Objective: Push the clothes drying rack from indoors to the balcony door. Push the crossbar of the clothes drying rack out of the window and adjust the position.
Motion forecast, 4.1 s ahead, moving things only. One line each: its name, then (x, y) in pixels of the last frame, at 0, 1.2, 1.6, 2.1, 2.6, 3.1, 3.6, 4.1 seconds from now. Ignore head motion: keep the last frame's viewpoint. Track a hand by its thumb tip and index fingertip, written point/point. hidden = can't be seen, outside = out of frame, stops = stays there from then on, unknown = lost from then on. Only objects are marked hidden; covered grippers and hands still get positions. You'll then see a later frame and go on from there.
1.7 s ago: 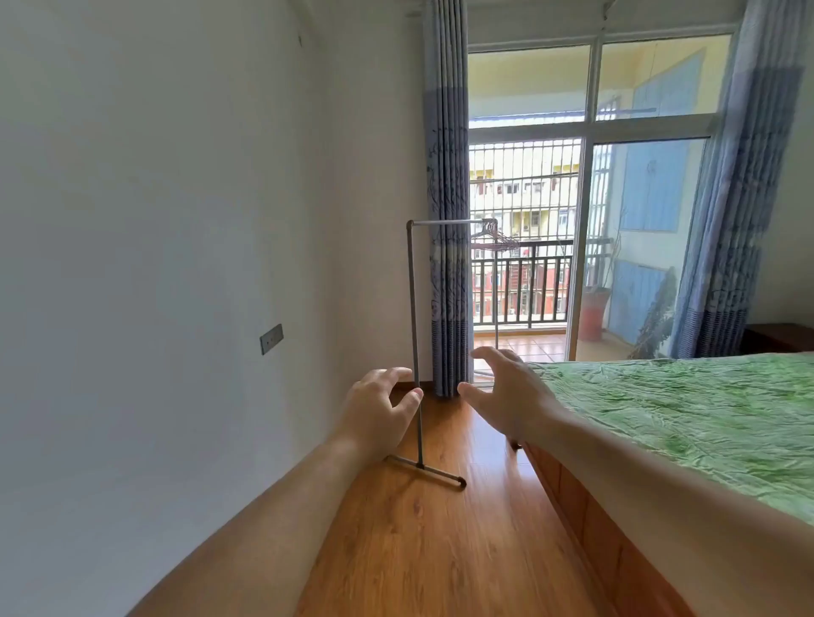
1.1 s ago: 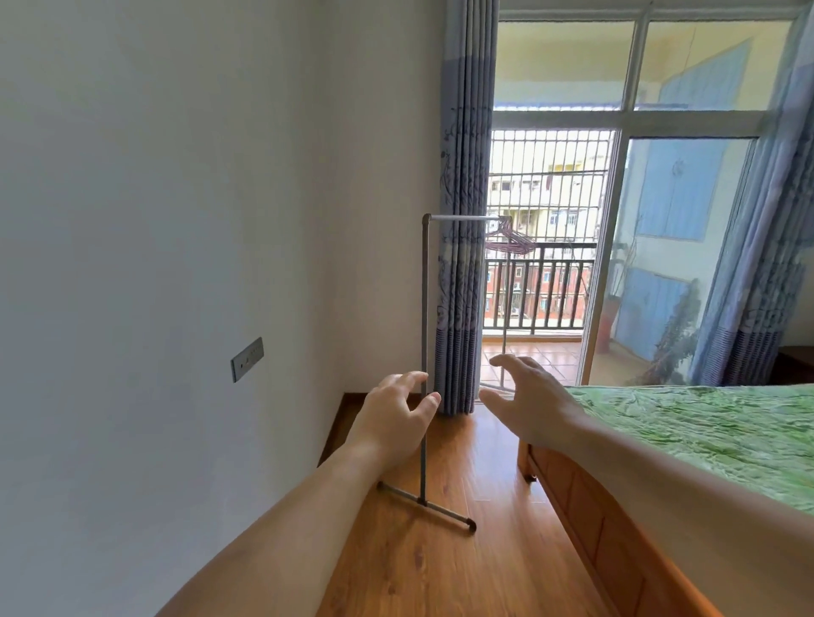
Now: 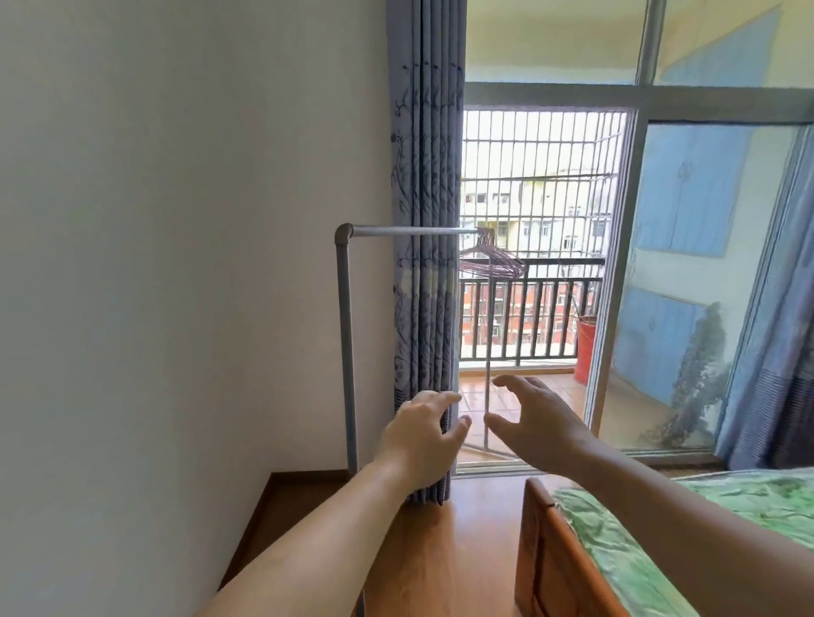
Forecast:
grey metal clothes drying rack: (426, 232) (426, 232) (426, 232) (426, 232) (426, 232) (450, 232) (440, 235) (447, 235)
left hand: (469, 412)/(461, 387) (475, 270)/(469, 266) (459, 266)/(454, 263) (470, 259)/(467, 255) (478, 241)/(476, 230) (465, 230)/(461, 227) (454, 231)/(455, 231) (467, 229)/(472, 230)
right hand: (482, 410)/(490, 373) (484, 269)/(486, 259) (466, 258)/(467, 249) (467, 238)/(468, 228) (473, 230)/(470, 221) (467, 234)/(463, 228) (458, 232)/(460, 235) (469, 230)/(475, 231)

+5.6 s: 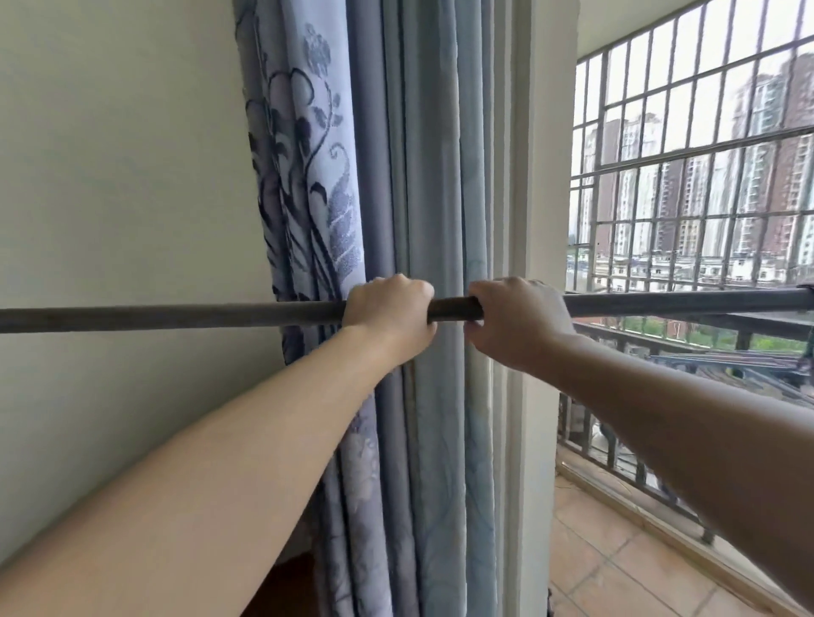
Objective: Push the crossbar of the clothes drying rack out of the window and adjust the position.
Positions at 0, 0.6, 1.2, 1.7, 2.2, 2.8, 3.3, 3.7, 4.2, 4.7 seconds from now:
grey metal clothes drying rack: (452, 309) (485, 305) (636, 293) (695, 290) (569, 293) (582, 277) (701, 282) (764, 281) (773, 279) (810, 285)
left hand: (427, 309)/(421, 312) (461, 300)/(458, 305) (625, 290)/(624, 290) (681, 286)/(682, 288) (551, 290)/(551, 291) (550, 276)/(556, 280) (671, 281)/(674, 281) (731, 279)/(732, 278) (744, 278)/(744, 277) (754, 284)/(757, 281)
right hand: (468, 312)/(474, 311) (523, 295)/(544, 305) (689, 284)/(718, 297) (747, 283)/(769, 297) (601, 303)/(602, 281) (633, 267)/(661, 281) (757, 273)/(782, 288) outside outside outside

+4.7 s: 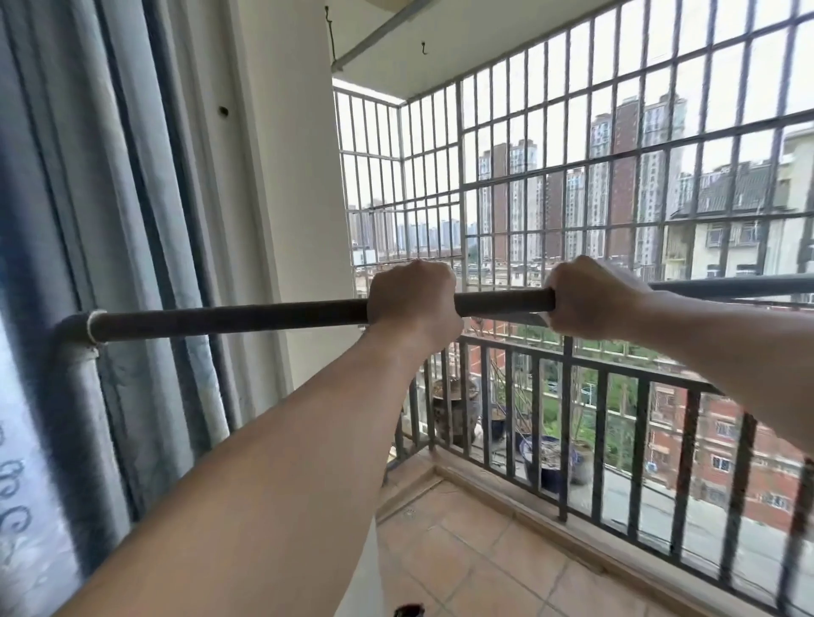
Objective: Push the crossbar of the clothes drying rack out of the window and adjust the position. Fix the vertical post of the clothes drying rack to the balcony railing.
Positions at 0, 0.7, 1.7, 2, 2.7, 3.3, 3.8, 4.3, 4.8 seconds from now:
grey metal clothes drying rack: (506, 303) (632, 278) (482, 327) (511, 327) (126, 613) outside outside outside outside
left hand: (440, 308)/(442, 305) (546, 279)/(550, 279) (421, 344)/(436, 327) (305, 370)/(335, 304) outside outside outside outside outside
right hand: (553, 301)/(558, 314) (692, 290)/(699, 306) (501, 356)/(511, 341) (344, 382)/(352, 316) outside outside outside outside outside

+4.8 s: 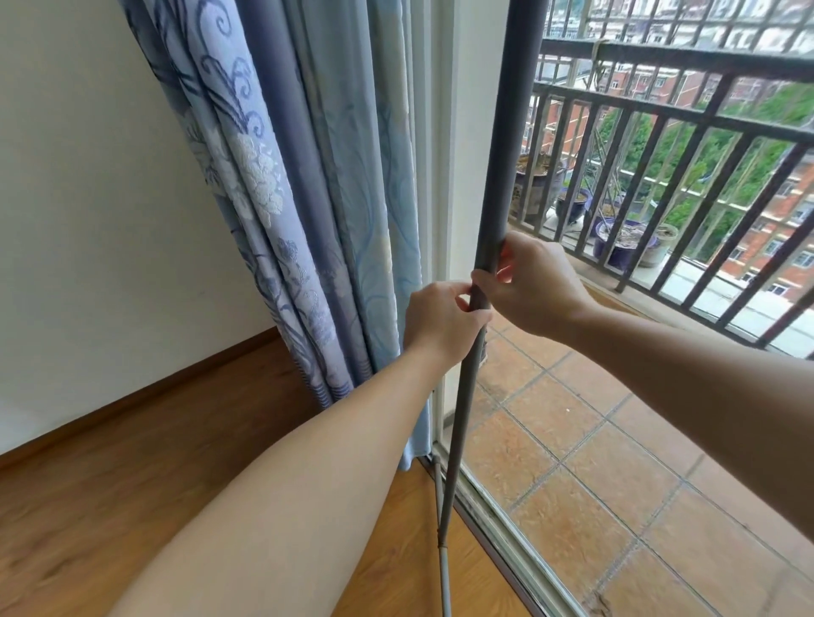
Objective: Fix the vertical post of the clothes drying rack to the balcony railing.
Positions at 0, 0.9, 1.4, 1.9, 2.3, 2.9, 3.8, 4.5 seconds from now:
grey metal clothes drying rack: (485, 267) (399, 273) outside outside outside outside outside outside
left hand: (494, 304)/(487, 309) (399, 317)/(400, 333) (602, 190)/(580, 211) outside outside outside outside outside
right hand: (478, 268)/(486, 263) (397, 295)/(404, 294) (640, 160)/(641, 138) outside outside outside outside outside

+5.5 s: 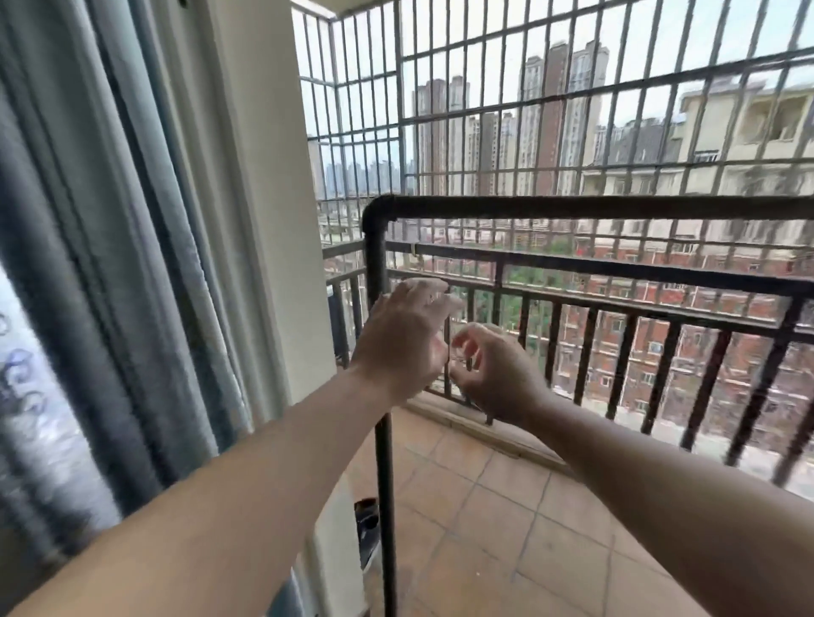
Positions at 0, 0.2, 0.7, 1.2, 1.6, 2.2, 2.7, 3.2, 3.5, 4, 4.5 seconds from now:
grey metal clothes drying rack: (610, 207) (610, 207) (482, 202) (499, 184) (501, 188) (494, 185) (502, 186) (499, 192) (476, 190) (465, 192) (601, 201)
left hand: (432, 337)/(456, 300) (378, 386)/(385, 359) (391, 445)/(390, 419) (404, 397)/(404, 377) (424, 355)/(427, 345) (438, 316)/(439, 308) (455, 295)/(454, 289) (452, 285)/(451, 278) (431, 278)/(430, 274) (420, 278)/(419, 273) (427, 269)/(418, 262)
right hand: (449, 363)/(450, 348) (414, 403)/(417, 389) (368, 387)/(373, 378) (387, 345)/(392, 342) (415, 315)/(419, 312) (429, 286)/(432, 284) (445, 268)/(448, 267) (443, 261)/(445, 261) (423, 255)/(424, 255) (411, 256)/(413, 255) (421, 257)/(423, 253)

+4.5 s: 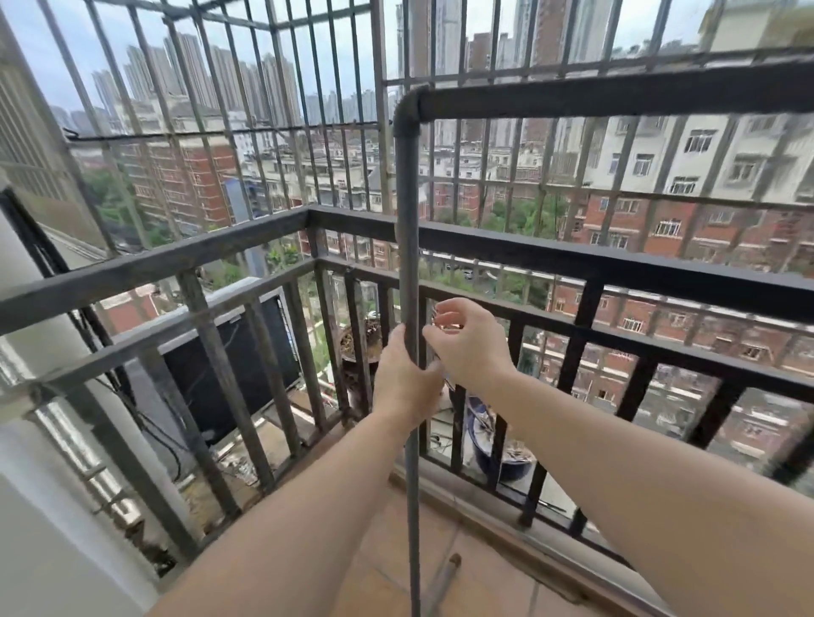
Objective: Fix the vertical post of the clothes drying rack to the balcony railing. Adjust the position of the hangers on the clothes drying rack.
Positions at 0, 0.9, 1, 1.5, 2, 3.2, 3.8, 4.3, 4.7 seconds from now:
left hand: (447, 358)/(418, 324) outside unknown
right hand: (427, 323)/(435, 304) outside unknown

